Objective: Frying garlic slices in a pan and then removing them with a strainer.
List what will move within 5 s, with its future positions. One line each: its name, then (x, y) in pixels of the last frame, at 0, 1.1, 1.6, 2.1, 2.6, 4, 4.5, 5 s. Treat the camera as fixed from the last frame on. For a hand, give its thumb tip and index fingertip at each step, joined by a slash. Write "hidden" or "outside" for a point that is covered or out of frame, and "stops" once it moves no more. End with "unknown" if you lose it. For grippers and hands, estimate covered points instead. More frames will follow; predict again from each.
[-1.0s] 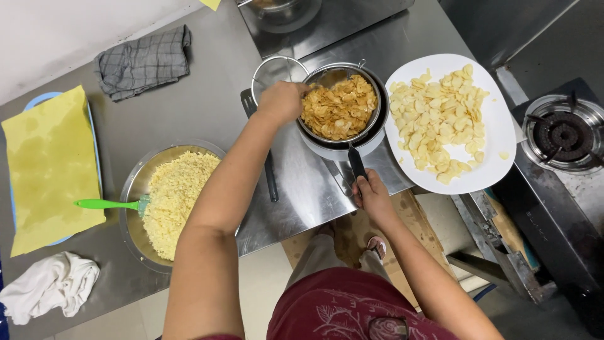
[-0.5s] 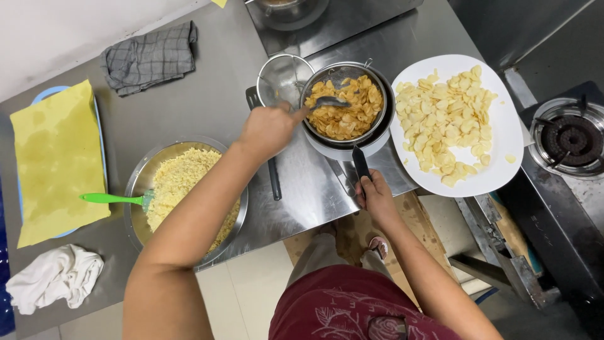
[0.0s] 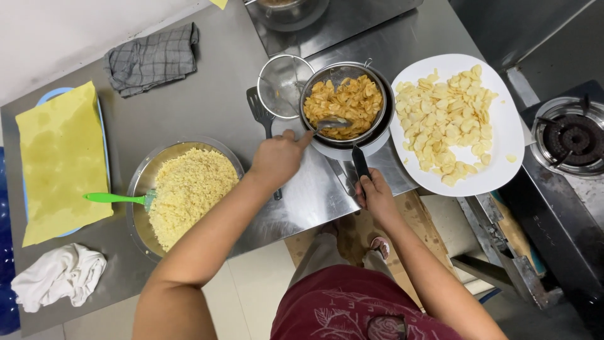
metal spoon: (324, 126) (307, 124) (325, 99) (327, 117) (334, 126) (333, 112) (323, 139) (329, 126)
left hand: (295, 145)/(310, 135) (275, 142)/(291, 134) (295, 133)/(307, 122) (294, 139)/(311, 130) (305, 151)/(320, 142) (307, 145)/(317, 133) (302, 156)/(302, 165) (308, 160)/(316, 142)

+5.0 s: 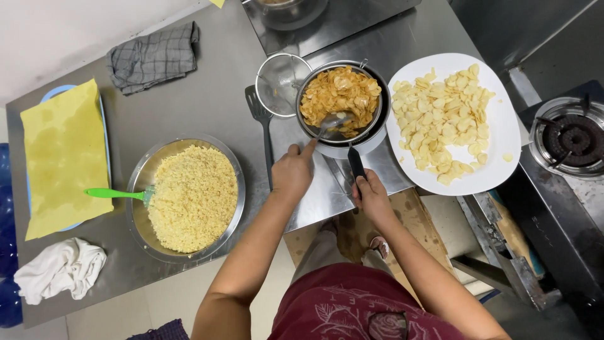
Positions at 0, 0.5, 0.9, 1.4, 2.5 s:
metal spoon: (327, 126) (320, 93) (322, 123) (328, 100) (320, 112)
left hand: (304, 159)/(313, 141) (299, 129)/(309, 115) (294, 148)/(308, 138) (303, 131)/(315, 121) (292, 132)/(302, 127)

